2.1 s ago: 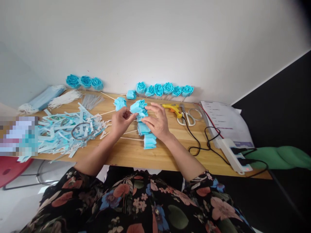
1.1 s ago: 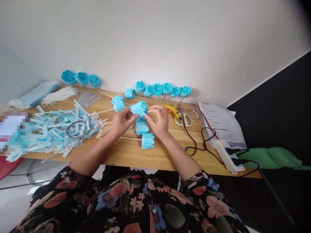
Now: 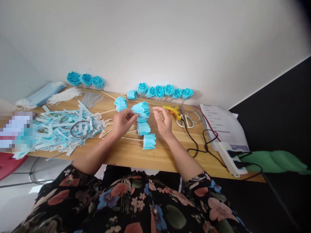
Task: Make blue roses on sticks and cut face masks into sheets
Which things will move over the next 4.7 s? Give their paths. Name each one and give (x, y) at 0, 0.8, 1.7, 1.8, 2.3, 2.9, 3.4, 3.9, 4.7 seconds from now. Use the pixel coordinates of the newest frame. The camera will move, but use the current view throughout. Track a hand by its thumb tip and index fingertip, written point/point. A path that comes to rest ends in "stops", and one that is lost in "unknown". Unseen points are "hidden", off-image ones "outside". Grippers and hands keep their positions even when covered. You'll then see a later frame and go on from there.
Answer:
blue rose on a stick: (141, 109) (119, 75) (147, 102) (150, 103) (155, 111) stops
blue rose on a stick: (132, 95) (132, 95) (132, 95) (132, 95) (132, 95) (132, 95) (132, 95) (126, 76) (126, 77)
yellow hot glue gun: (173, 111) (173, 111) (173, 111) (173, 111) (173, 111) (184, 114) (178, 113) stops
left hand: (137, 115)/(132, 119) (110, 83)/(108, 82) (140, 100)/(142, 101) (143, 101)/(146, 103) (147, 102)/(148, 104) (115, 93)/(117, 94) (125, 95)/(127, 95) (119, 79)/(119, 84) (121, 84)/(123, 87)
right hand: (154, 112)/(151, 111) (157, 110)/(151, 112) (167, 106)/(161, 110) (170, 106)/(163, 110) (181, 105)/(179, 104) (185, 118)/(189, 112) (173, 119)/(174, 113) (167, 110)/(166, 106) (165, 114)/(163, 110)

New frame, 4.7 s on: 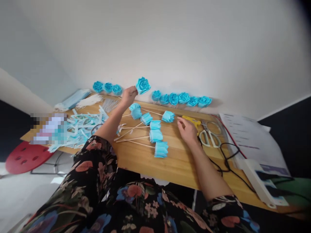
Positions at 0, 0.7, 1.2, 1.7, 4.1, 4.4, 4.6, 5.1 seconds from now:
blue rose on a stick: (142, 85) (167, 103) (176, 116) (170, 102) (164, 97) (165, 98) (164, 98) (167, 100)
left hand: (137, 92)/(139, 94) (158, 102)/(156, 108) (170, 116)/(170, 119) (162, 106)/(159, 109) (156, 101)/(153, 104) (156, 101)/(153, 104) (155, 101)/(152, 104) (154, 102)/(152, 107)
right hand: (179, 122)/(176, 118) (173, 122)/(183, 106) (163, 118)/(187, 96) (181, 131)/(190, 116) (159, 195)/(150, 188) unknown

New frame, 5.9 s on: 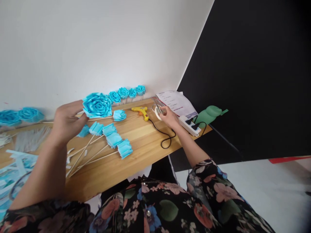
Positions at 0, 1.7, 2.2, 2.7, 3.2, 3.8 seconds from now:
blue rose on a stick: (97, 106) (114, 112) (118, 114) (85, 104) (114, 121) (122, 124)
white-handled scissors: (159, 111) (166, 114) stops
left hand: (89, 111)/(91, 116) (104, 113)/(108, 119) (104, 113)/(107, 119) (86, 111)/(92, 114) (107, 120)/(113, 123) (114, 125)/(116, 127)
right hand: (158, 113)/(160, 109) (122, 127)/(125, 98) (117, 127)/(117, 103) (125, 116)/(121, 110) (117, 134)/(123, 105) (116, 134)/(116, 113)

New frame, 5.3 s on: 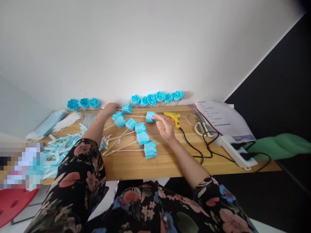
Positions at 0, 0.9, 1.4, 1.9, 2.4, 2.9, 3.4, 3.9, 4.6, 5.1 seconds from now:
blue rose on a stick: (151, 117) (152, 118) (162, 111) (172, 118) (147, 94) (124, 101) (126, 101) (120, 103) (121, 101) (123, 103)
left hand: (117, 109)/(120, 110) (139, 117)/(142, 117) (148, 111)/(148, 113) (156, 116)/(156, 118) (132, 99)/(134, 100) (110, 104)/(113, 103) (114, 107)/(116, 106) (113, 107)/(114, 108) (114, 104)/(114, 105) (112, 107)/(113, 104)
right hand: (158, 122)/(152, 116) (168, 113)/(167, 107) (157, 123)/(178, 100) (158, 122)/(163, 108) (160, 119)/(172, 100) (162, 118)/(163, 105) (160, 118)/(160, 107) (160, 118)/(159, 108) stops

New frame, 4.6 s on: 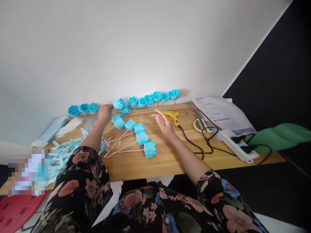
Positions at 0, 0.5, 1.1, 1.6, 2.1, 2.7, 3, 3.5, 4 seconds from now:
blue rose on a stick: (118, 119) (118, 119) (117, 118) (116, 112) (109, 108) (111, 108) (114, 110) (117, 113) (132, 118)
blue rose on a stick: (120, 124) (120, 124) (120, 124) (120, 124) (120, 124) (126, 127) (128, 131) stops
blue rose on a stick: (130, 125) (130, 125) (130, 125) (130, 125) (130, 125) (136, 128) (139, 132) stops
blue rose on a stick: (139, 129) (139, 129) (139, 129) (139, 129) (139, 129) (145, 129) (150, 133) stops
left hand: (113, 108)/(113, 108) (111, 110)/(112, 108) (110, 116)/(112, 116) (111, 114)/(112, 114) (105, 112)/(107, 114) (107, 112)/(109, 115) (110, 114)/(111, 117) (113, 115)/(116, 117) (125, 118)/(127, 119)
right hand: (156, 118)/(154, 110) (157, 118)/(154, 110) (156, 118)/(153, 113) (154, 119)/(151, 115) (131, 121)/(127, 117) (122, 128)/(122, 125) (130, 125)/(128, 119) (151, 121)/(148, 121) (146, 129)/(149, 109)

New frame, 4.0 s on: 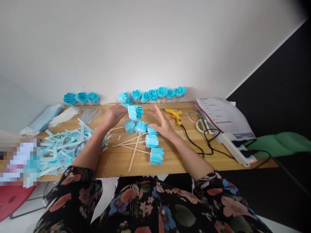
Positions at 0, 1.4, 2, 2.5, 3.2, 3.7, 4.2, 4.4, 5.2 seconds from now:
blue rose on a stick: (136, 113) (125, 109) (124, 110) (122, 110) (123, 111) stops
blue rose on a stick: (130, 126) (130, 126) (130, 126) (130, 126) (130, 126) (130, 126) (126, 116) (122, 108) (123, 102)
left hand: (127, 112)/(129, 113) (117, 110)/(117, 112) (116, 111)/(117, 110) (114, 111)/(115, 111) (115, 112)/(116, 111) (117, 111)/(117, 110) (114, 119)/(114, 120) (110, 112)/(111, 116) (108, 103)/(109, 104)
right hand: (149, 125)/(154, 105) (158, 113)/(155, 108) stops

